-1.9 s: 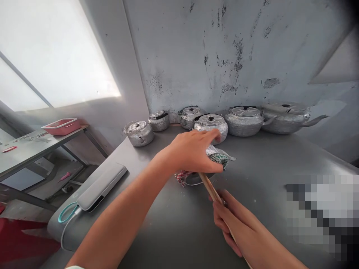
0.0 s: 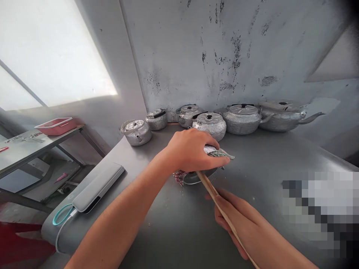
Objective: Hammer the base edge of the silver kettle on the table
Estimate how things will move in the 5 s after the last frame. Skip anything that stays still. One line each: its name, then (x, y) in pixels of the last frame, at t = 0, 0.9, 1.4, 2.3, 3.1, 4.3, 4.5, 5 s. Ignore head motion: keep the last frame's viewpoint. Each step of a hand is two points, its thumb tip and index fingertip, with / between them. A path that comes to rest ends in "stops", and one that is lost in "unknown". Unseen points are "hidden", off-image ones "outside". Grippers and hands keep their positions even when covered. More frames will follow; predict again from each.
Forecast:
wooden-handled hammer: (221, 210) (223, 210) (225, 212) (223, 213) (222, 209) (220, 219) (218, 220) (215, 218)
left hand: (231, 159)/(221, 152) (236, 169)/(225, 159) (234, 168)/(225, 158) (234, 167)/(225, 159) (234, 167)/(224, 158) (241, 191)/(231, 159) (238, 185)/(223, 156) (230, 178)/(222, 157)
right hand: (214, 193)/(213, 213) (212, 193)/(211, 217) (213, 190)/(213, 219) (215, 196)/(214, 222) (215, 202)/(216, 220) (211, 208)/(208, 221) (209, 211)/(212, 233) (205, 201)/(209, 226)

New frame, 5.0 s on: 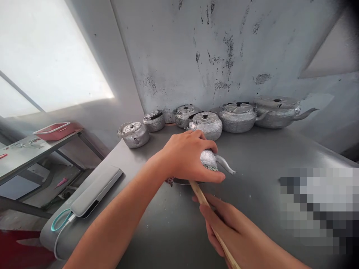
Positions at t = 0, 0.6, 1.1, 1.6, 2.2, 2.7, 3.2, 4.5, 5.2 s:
wooden-handled hammer: (210, 217) (215, 217) (212, 220) (210, 222) (209, 217) (213, 217) (225, 212) (216, 213) (213, 213)
left hand: (223, 177)/(216, 156) (222, 178)/(218, 157) (229, 189)/(219, 161) (221, 187)/(219, 161) (219, 184)/(217, 160) (217, 182)/(216, 158) (226, 170)/(212, 153) (229, 169)/(212, 153) (229, 169)/(212, 154)
right hand: (201, 200)/(205, 225) (202, 196)/(203, 223) (201, 196)/(202, 225) (197, 194)/(196, 218) (198, 195)/(200, 221) (202, 192)/(204, 219) (207, 198)/(209, 206) (203, 197)/(209, 225) (202, 202)/(209, 230)

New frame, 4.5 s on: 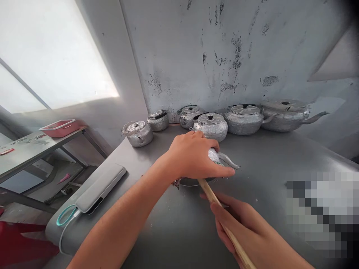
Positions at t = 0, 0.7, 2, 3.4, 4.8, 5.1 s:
wooden-handled hammer: (222, 216) (219, 215) (219, 219) (224, 217) (225, 216) (229, 209)
left hand: (237, 172)/(218, 155) (238, 172)/(218, 155) (242, 178)/(222, 157) (242, 177)/(222, 156) (240, 176)/(221, 156) (232, 167)/(216, 153)
right hand: (209, 199)/(215, 227) (208, 204)/(215, 232) (210, 207)/(210, 229) (210, 204)/(214, 224) (213, 203)/(219, 223) (219, 200)/(225, 222)

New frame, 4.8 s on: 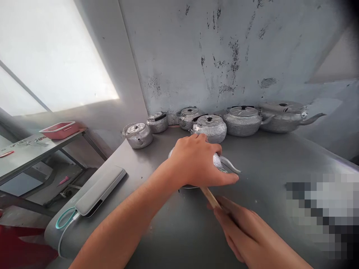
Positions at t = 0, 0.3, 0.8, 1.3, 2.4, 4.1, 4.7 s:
wooden-handled hammer: (225, 217) (229, 210) (227, 208) (225, 208) (242, 213) hidden (234, 210)
left hand: (240, 177)/(221, 157) (232, 169)/(216, 154) (223, 160)/(211, 149) (220, 154)/(209, 147) (218, 166)/(212, 147) (220, 159)/(211, 144) (219, 165)/(210, 146)
right hand: (214, 205)/(219, 225) (219, 201)/(225, 223) (217, 198)/(224, 222) (216, 198)/(218, 220) (217, 193)/(226, 207) unknown

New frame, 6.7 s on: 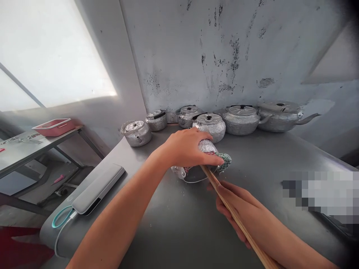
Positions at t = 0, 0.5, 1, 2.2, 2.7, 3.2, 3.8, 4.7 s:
wooden-handled hammer: (232, 211) (230, 212) (229, 213) (228, 211) (231, 212) (225, 212) (221, 215) (224, 211)
left hand: (224, 162)/(215, 144) (225, 162)/(214, 142) (225, 162)/(214, 143) (221, 158)/(216, 142) (222, 154)/(215, 142) (213, 164)/(216, 144) (212, 163)/(217, 145) (215, 161)/(216, 145)
right hand: (213, 185)/(208, 195) (212, 184)/(210, 199) (213, 184)/(209, 195) (208, 187)/(204, 192) (209, 186)/(216, 203) (208, 185)/(209, 200) (203, 186)/(211, 206) (206, 185)/(213, 204)

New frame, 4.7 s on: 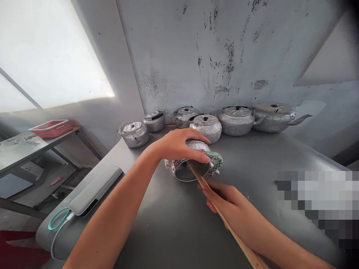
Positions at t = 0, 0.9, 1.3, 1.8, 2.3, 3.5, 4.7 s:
left hand: (210, 160)/(212, 145) (212, 161)/(213, 145) (212, 160)/(213, 145) (211, 160)/(213, 145) (201, 160)/(199, 144) (217, 160)/(212, 144) (223, 172)/(217, 147)
right hand: (202, 184)/(209, 202) (202, 186)/(211, 204) (202, 188)/(210, 205) (203, 185)/(212, 205) (207, 186)/(220, 207) (204, 187)/(205, 197) (204, 195)/(210, 213)

